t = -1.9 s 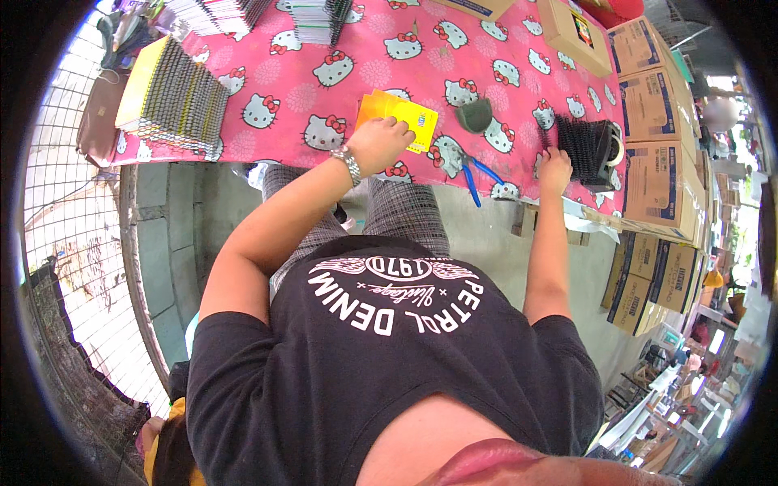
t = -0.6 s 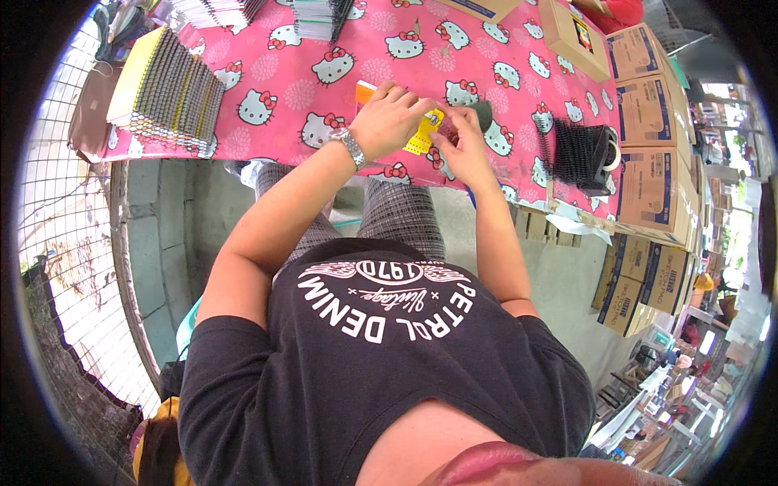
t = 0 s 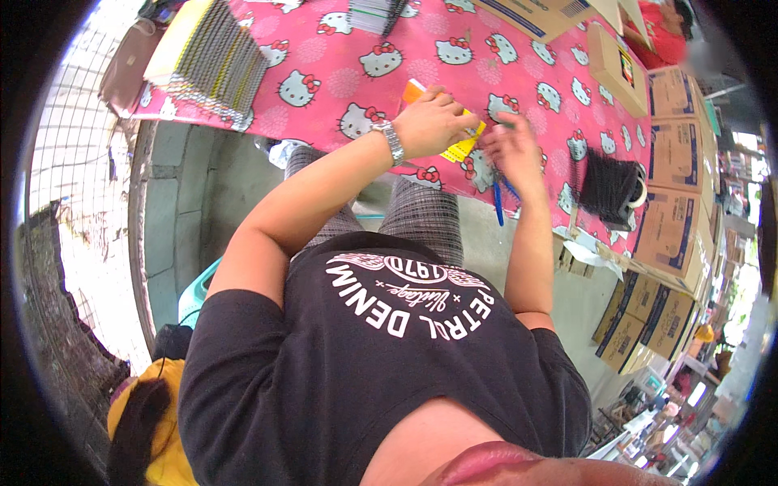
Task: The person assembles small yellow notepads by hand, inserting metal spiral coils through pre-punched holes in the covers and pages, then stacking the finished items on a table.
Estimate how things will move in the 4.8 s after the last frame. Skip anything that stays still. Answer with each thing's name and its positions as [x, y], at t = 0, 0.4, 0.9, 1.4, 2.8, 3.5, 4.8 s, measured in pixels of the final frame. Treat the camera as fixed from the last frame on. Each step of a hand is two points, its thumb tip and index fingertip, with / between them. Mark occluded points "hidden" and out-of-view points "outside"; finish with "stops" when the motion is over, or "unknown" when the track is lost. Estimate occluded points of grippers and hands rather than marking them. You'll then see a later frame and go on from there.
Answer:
blue-handled pliers: [500, 192] [500, 192] [500, 192] [500, 192] [497, 192] [438, 127] [522, 198]
dark green rubber pad: [504, 123] [503, 127] [477, 130] [505, 123] stops
small yellow notepad: [445, 112] [438, 110] [450, 122] [458, 129] [461, 126] [459, 116] [324, 92]
small yellow notepad: hidden hidden hidden [436, 142] [436, 142] [436, 142] [447, 127]
black spiral coil: [480, 131] [458, 124] [463, 129] [468, 127] [472, 113] [465, 100] [305, 89]
left hand: [462, 137]/[470, 125] [458, 133]/[456, 114] [465, 143]/[471, 117] [459, 127]/[465, 106] [444, 102]/[444, 94] [433, 101]/[434, 92] [440, 154]/[456, 147]
right hand: [492, 133]/[501, 120] [504, 134]/[502, 118] [505, 140]/[490, 119] [502, 131]/[492, 111] [488, 199]/[513, 184] [437, 142]/[461, 116] [570, 176]/[579, 175]

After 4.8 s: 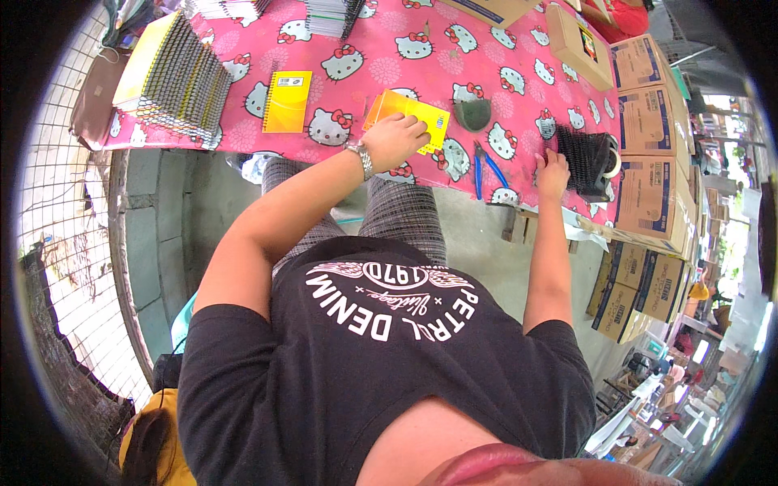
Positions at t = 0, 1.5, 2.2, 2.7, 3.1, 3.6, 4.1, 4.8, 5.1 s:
blue-handled pliers: [485, 164] [485, 164] [485, 164] [485, 164] [485, 164] [485, 164] [485, 164] [394, 144] [385, 144]
dark green rubber pad: [472, 113] [472, 113] [473, 114] [460, 121] [462, 119] [452, 103] [472, 109] stops
black spiral coil: hidden [457, 128] [438, 121] [436, 126] [434, 124] [431, 110] [429, 97] [419, 99] [419, 103]
left hand: [410, 148]/[425, 139] [425, 118]/[429, 106] [432, 128]/[438, 113] [428, 136]/[430, 115] [427, 131]/[430, 110] [416, 109]/[416, 92] [405, 98]/[399, 88] [393, 105]/[390, 94] [385, 109]/[386, 99]
right hand: [543, 154]/[551, 152] [455, 135]/[452, 121] [468, 119]/[477, 107] [467, 137]/[456, 121] [474, 132]/[457, 112] [456, 112]/[443, 95] [467, 120]/[479, 101] [401, 152]/[419, 119] [394, 150]/[407, 115]

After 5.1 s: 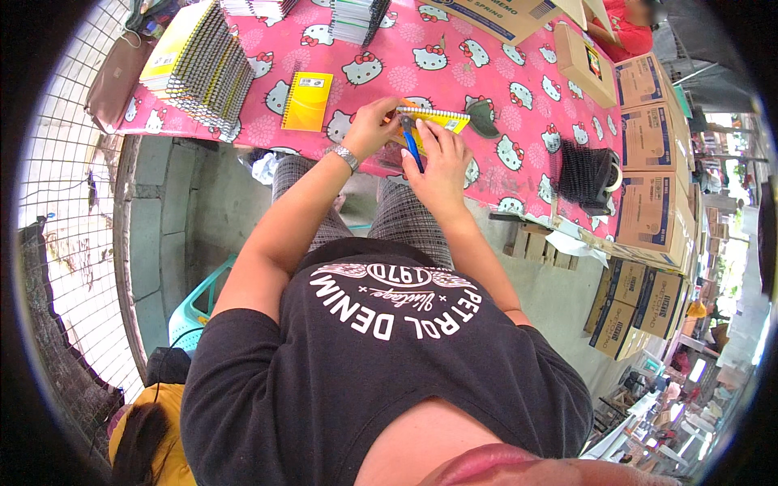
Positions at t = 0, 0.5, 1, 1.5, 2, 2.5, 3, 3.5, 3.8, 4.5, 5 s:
blue-handled pliers: [411, 140] [432, 157] [470, 179] stops
dark green rubber pad: [481, 118] [481, 118] [481, 118] [481, 118] [481, 118] [481, 118] [481, 118] [460, 136] [457, 131] [461, 121] [445, 110]
small yellow notepad: [433, 122] [421, 105] [321, 94] stops
small yellow notepad: hidden [422, 127] [430, 131] [407, 109] [418, 117] [417, 118] [418, 116] [425, 126] stops
black spiral coil: [433, 112] [421, 103] [339, 98] stops
black spiral coil: hidden hidden hidden [476, 142] [461, 136] [452, 136] [438, 131] [442, 144] [444, 142] [440, 125] [435, 123]
left hand: [401, 116]/[402, 106] [387, 108]/[393, 93] [415, 135]/[426, 126] [416, 128]/[427, 117] [432, 126]/[433, 113] [437, 137]/[441, 125] [430, 133]/[428, 116] [433, 153]/[434, 131] [435, 151]/[437, 126] [422, 124]/[427, 106] [422, 121]/[424, 104]
right hand: [409, 154]/[423, 122] [431, 162]/[435, 140] [550, 167]/[560, 166] [482, 139]/[479, 125] [453, 142]/[451, 127] [454, 131]/[457, 118] [474, 119]/[487, 107] [456, 143]/[449, 138] [470, 137]/[458, 128] [452, 117]/[445, 107] [450, 118]/[439, 109]

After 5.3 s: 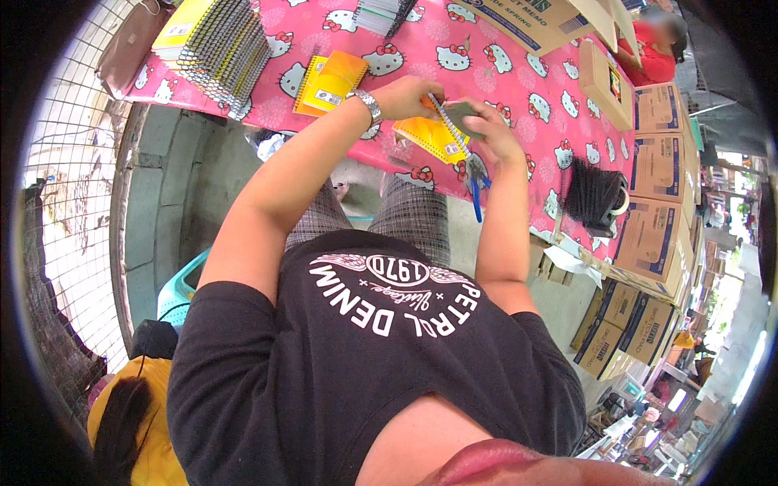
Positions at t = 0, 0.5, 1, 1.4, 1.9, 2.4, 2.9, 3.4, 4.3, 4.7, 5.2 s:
blue-handled pliers: [477, 186] [475, 184] [426, 127] [430, 153] [487, 187] stops
dark green rubber pad: [463, 119] [495, 130] [495, 130] [495, 130] [495, 130] [495, 130] [495, 130] [495, 130] [495, 133] [478, 138] [461, 133]
small yellow notepad: [440, 131] [445, 123] [449, 114] [452, 111] [334, 80] stops
small yellow notepad: [452, 141] [452, 141] [452, 141] [452, 141] [452, 141] [447, 129] [450, 114] [447, 115] [440, 117] [440, 125] [436, 132]
black spiral coil: [450, 124] [450, 103] [453, 102] [453, 109] hidden hidden hidden hidden hidden hidden hidden
black spiral coil: hidden hidden hidden hidden hidden [554, 170] [480, 140] [471, 135] [457, 138] [451, 139] [446, 132]
left hand: [434, 117]/[437, 102] [428, 105]/[422, 99] [419, 111]/[417, 105] [408, 112]/[410, 100] [343, 103]/[342, 85] [411, 149]/[427, 140] [450, 126]/[447, 109] [450, 127]/[446, 110] [448, 142]/[455, 129] [437, 144]/[442, 126] [428, 124]/[436, 108]
right hand: [457, 115]/[451, 108] [470, 186]/[494, 170] [425, 140]/[444, 114] [442, 147]/[434, 142] [561, 184]/[572, 186] [546, 171]/[554, 160] [476, 140]/[478, 128] [484, 138]/[478, 126] [484, 137]/[495, 121] [486, 156]/[473, 129] [482, 145]/[469, 121]

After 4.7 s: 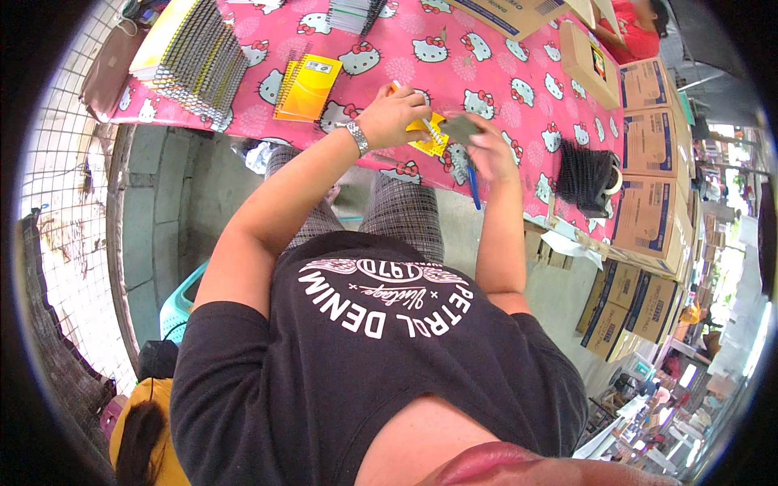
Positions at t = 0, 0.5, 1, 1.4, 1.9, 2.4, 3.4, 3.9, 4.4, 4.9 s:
blue-handled pliers: [474, 177] [474, 177] [474, 177] [474, 177] [423, 132] [399, 138] [473, 191] stops
dark green rubber pad: [461, 128] [443, 124] [457, 113] [485, 123] stops
small yellow notepad: [419, 118] [417, 124] [417, 124] [425, 119] [426, 109] [426, 102] [305, 84] stops
small yellow notepad: [428, 132] [428, 132] [428, 132] [428, 132] [428, 132] [428, 132] [428, 132] [415, 115] stops
black spiral coil: [434, 131] [429, 125] [428, 118] [436, 99] [433, 92] [429, 93] [328, 87] stops
black spiral coil: hidden hidden hidden hidden hidden hidden [570, 164] [461, 134] [458, 136] [446, 132]
left hand: [422, 138]/[425, 119] [411, 118]/[418, 102] [408, 112]/[415, 98] [406, 100]/[406, 90] [406, 101]/[405, 87] [395, 106]/[398, 94] [394, 112]/[400, 87] [413, 133]/[425, 125] [431, 129]/[428, 117] [435, 138]/[439, 128]
right hand: [471, 145]/[456, 119] [467, 135]/[451, 112] [466, 126]/[451, 100] [478, 147]/[503, 127] [423, 150]/[441, 123] [414, 133]/[410, 121] [565, 171]/[570, 167] [464, 142]/[464, 126] [451, 144]/[450, 131] [461, 130]/[463, 123]

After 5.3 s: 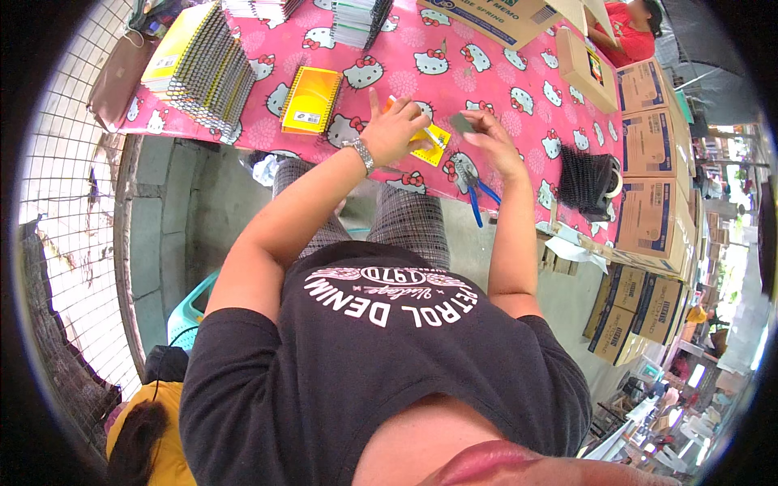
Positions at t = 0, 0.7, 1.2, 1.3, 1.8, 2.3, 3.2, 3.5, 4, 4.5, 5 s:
blue-handled pliers: [477, 191] [477, 191] [477, 191] [477, 191] [477, 191] [429, 168] [454, 156] [486, 182] stops
dark green rubber pad: [463, 124] [464, 143] [440, 121] [458, 121] [479, 131] [474, 128] stops
small yellow notepad: [415, 125] [420, 131] [418, 134] [418, 134] [427, 131] [425, 126] [383, 92] [309, 96] stops
small yellow notepad: [429, 147] [429, 147] [429, 147] [429, 147] [429, 147] [429, 147] [429, 147] [429, 147] [424, 132] [418, 115] [423, 117]
black spiral coil: [435, 140] [435, 142] [428, 128] [426, 126] [436, 117] [425, 109] [375, 77] [289, 93] stops
black spiral coil: hidden hidden hidden hidden hidden hidden hidden hidden hidden [567, 153] [456, 147]
left hand: [425, 142]/[426, 127] [425, 147]/[430, 127] [410, 126]/[415, 111] [409, 124]/[413, 111] [409, 113]/[406, 105] [402, 118]/[396, 109] [349, 105]/[345, 97] [297, 108]/[285, 96] [408, 155]/[415, 147] [419, 126]/[425, 116] [422, 131]/[431, 121]
right hand: [468, 138]/[465, 125] [466, 147]/[452, 130] [460, 131]/[442, 113] [460, 129]/[441, 109] [466, 139]/[484, 117] [428, 179]/[446, 154] [445, 160]/[456, 148] [539, 170]/[548, 169] [567, 178]/[572, 174] [568, 158]/[571, 152] [453, 140]/[459, 123]

